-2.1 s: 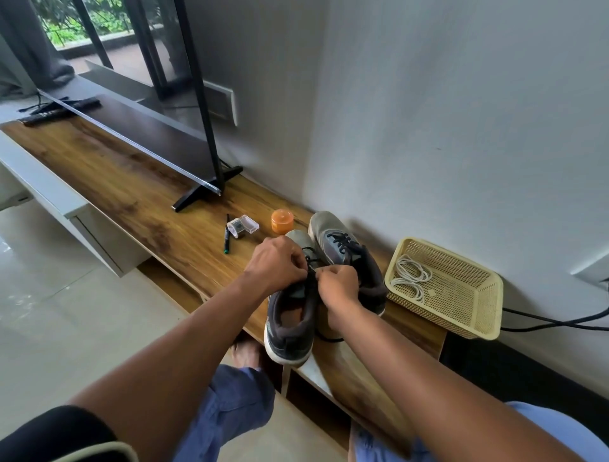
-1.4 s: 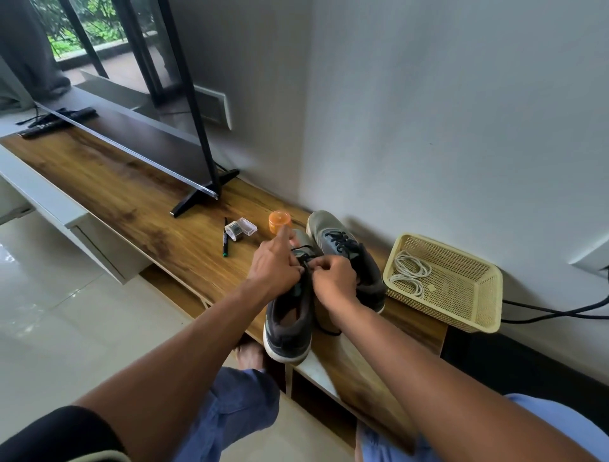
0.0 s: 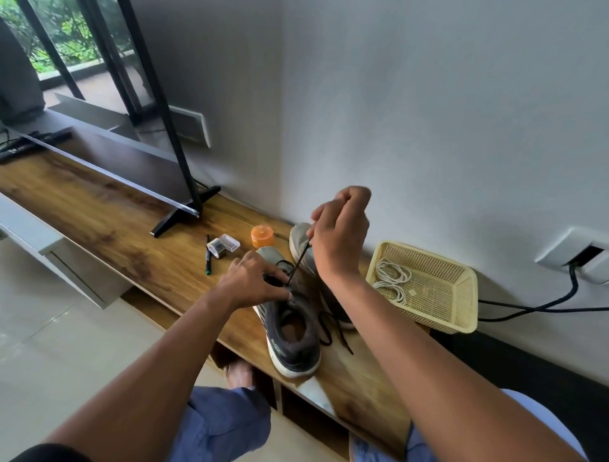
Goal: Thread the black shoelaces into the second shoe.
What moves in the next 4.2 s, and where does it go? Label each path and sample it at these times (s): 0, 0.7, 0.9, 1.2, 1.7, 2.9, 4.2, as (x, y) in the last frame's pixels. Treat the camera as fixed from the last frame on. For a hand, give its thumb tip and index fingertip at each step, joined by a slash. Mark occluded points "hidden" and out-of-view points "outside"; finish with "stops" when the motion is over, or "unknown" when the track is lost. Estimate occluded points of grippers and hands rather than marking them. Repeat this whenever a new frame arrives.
grey sneaker with white sole: (287, 314) (288, 317) (288, 315) (286, 312) (286, 313) (270, 313) (270, 319)
black shoelace: (294, 271) (282, 278) (278, 276) (296, 255) (295, 266) (266, 284) (267, 285)
left hand: (293, 297)/(288, 283) (293, 291)/(293, 265) (289, 294)/(292, 271) (289, 297)/(291, 275) (291, 302)/(262, 279) (247, 294)/(250, 294) (250, 300)/(260, 298)
right hand: (344, 199)/(340, 201) (299, 282)/(296, 278) (290, 263)/(298, 274) (318, 202)/(322, 214) (299, 222)/(325, 208) (275, 287)/(274, 279) (272, 294)/(270, 277)

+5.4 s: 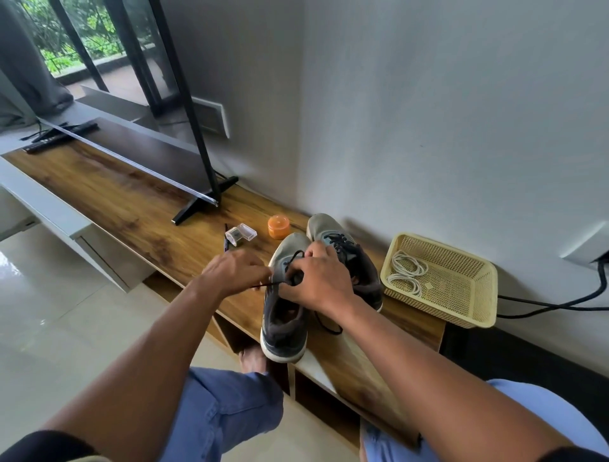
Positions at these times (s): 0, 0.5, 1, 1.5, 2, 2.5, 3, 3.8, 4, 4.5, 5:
grey sneaker with white sole: (284, 301) (284, 300) (286, 298) (288, 293) (288, 294) (290, 293) (295, 294) (287, 293) (287, 292) (287, 294) (289, 298)
black shoelace: (274, 283) (262, 264) (288, 271) (290, 265) (294, 265) (296, 264) (295, 265) (289, 266) (289, 266) (268, 266) (267, 264)
left hand: (267, 272)/(262, 284) (212, 229)/(207, 229) (273, 294)/(265, 273) (273, 275)/(265, 290) (280, 278)/(259, 269) (288, 262)/(287, 254) (288, 264)/(281, 267) (269, 275)/(251, 278) (275, 271)/(248, 278) (234, 202)/(219, 234) (269, 192)/(255, 231)
right hand: (275, 285)/(291, 276) (281, 283)/(282, 273) (292, 290)/(305, 254) (312, 274)/(314, 281) (308, 274)/(312, 278) (302, 276)/(305, 261) (308, 277)/(306, 265) (309, 279)/(313, 293) (307, 279)/(311, 292) (297, 279)/(306, 265) (257, 241)/(260, 234)

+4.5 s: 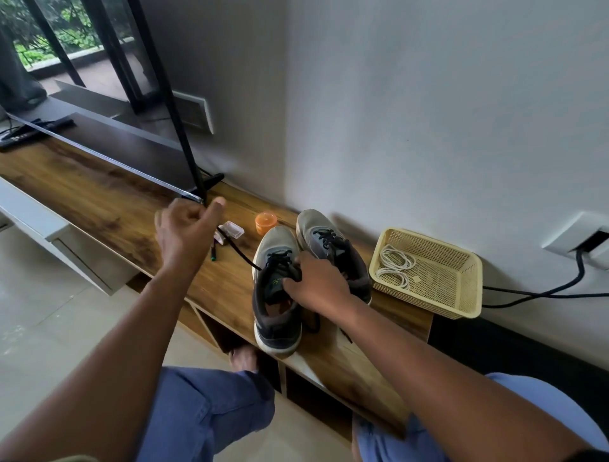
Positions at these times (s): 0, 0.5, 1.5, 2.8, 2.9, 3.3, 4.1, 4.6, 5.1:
black shoelace: (257, 264) (255, 261) (291, 241) (279, 257) (278, 256) (272, 255) (285, 263) (292, 263) (292, 264)
left hand: (220, 199)/(205, 232) (256, 188)/(243, 228) (251, 279)/(247, 273) (277, 221)/(282, 221) (276, 221)/(283, 220) (228, 188)/(244, 190) (277, 278)/(276, 277) (289, 269)/(284, 271) (288, 268)/(283, 270)
right hand: (286, 276)/(296, 262) (245, 239)/(247, 231) (327, 181)/(320, 183) (278, 226)/(284, 246) (278, 225)/(281, 243) (288, 273)/(308, 279) (307, 281)/(301, 277) (303, 279)/(302, 272) (298, 275)/(296, 270)

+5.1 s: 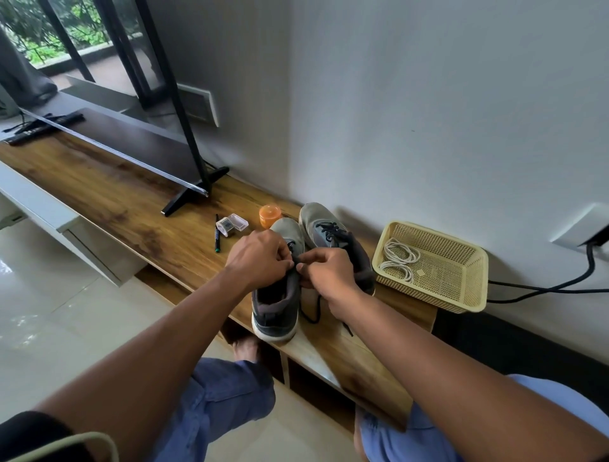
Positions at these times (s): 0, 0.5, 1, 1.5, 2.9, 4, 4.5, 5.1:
black shoelace: (294, 255) (290, 252) (290, 255) (299, 258) (295, 261) (282, 251) stops
left hand: (290, 259)/(285, 262) (288, 258)/(284, 259) (291, 267)/(290, 248) (303, 273)/(298, 254) (289, 274)/(279, 238) (268, 258)/(269, 245) (265, 261)/(262, 249) (269, 263)/(261, 254)
right hand: (299, 267)/(298, 261) (297, 262)/(294, 262) (293, 257)/(296, 271) (319, 235)/(322, 242) (333, 257)/(323, 269) (311, 265)/(301, 259) (298, 271)/(302, 274) (297, 256)/(298, 265)

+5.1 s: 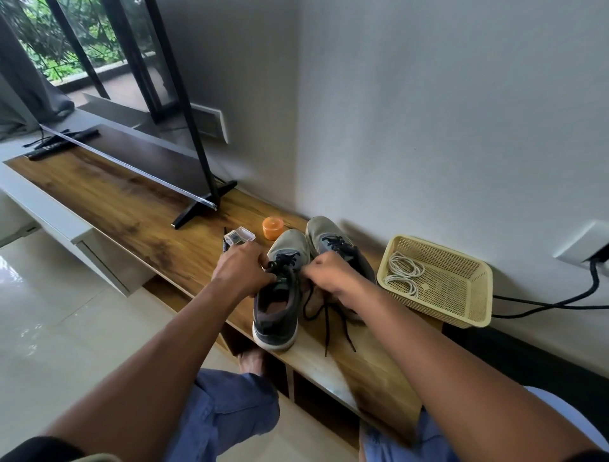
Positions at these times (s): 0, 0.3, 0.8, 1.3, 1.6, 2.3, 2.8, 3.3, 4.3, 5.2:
black shoelace: (289, 265) (289, 268) (297, 263) (304, 255) (300, 267) (274, 269) (270, 269) (273, 268) (274, 264) (275, 274)
left hand: (275, 276)/(268, 268) (274, 277)/(268, 268) (271, 276)/(264, 270) (274, 274)/(265, 272) (272, 273)/(267, 272) (263, 278)/(266, 276) (262, 279)/(260, 277) (266, 279)/(264, 275) (260, 275)/(266, 273) (272, 283)/(266, 292)
right hand: (304, 269)/(304, 279) (300, 271)/(303, 285) (307, 216)/(312, 235) (332, 153)/(320, 149) (324, 175)/(318, 168) (279, 277)/(277, 278) (274, 276)/(282, 285) (277, 275)/(284, 284) (264, 265)/(272, 267) (265, 287)/(280, 279)

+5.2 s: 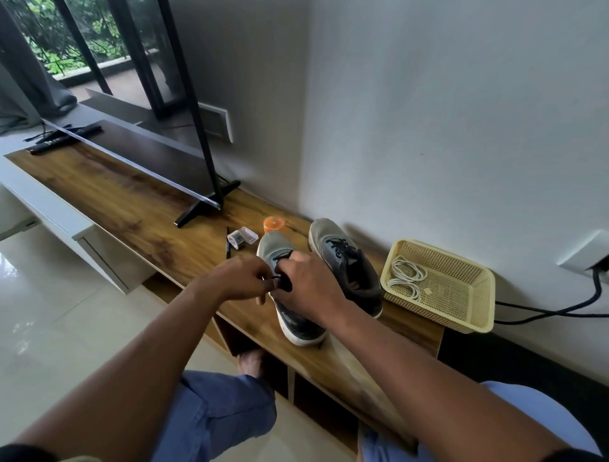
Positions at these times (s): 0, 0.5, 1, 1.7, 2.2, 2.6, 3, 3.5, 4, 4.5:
black shoelace: (279, 275) (267, 268) (290, 267) (287, 265) (292, 265) (291, 266) (289, 264) (331, 347) stops
left hand: (276, 285)/(270, 293) (228, 245)/(230, 259) (278, 284)/(277, 282) (246, 272)/(253, 274) (265, 273)/(263, 272) (268, 274)/(267, 274) (260, 273)/(264, 273) (281, 297)/(285, 253) (282, 288)/(289, 264) (290, 284)/(294, 252)
right hand: (270, 288)/(284, 281) (274, 286)/(280, 267) (316, 274)/(314, 276) (317, 284)/(323, 285) (322, 279)/(323, 280) (305, 275)/(305, 277) (307, 272)/(311, 279) (293, 289)/(291, 285) (295, 282)/(292, 272) (303, 261)/(304, 265)

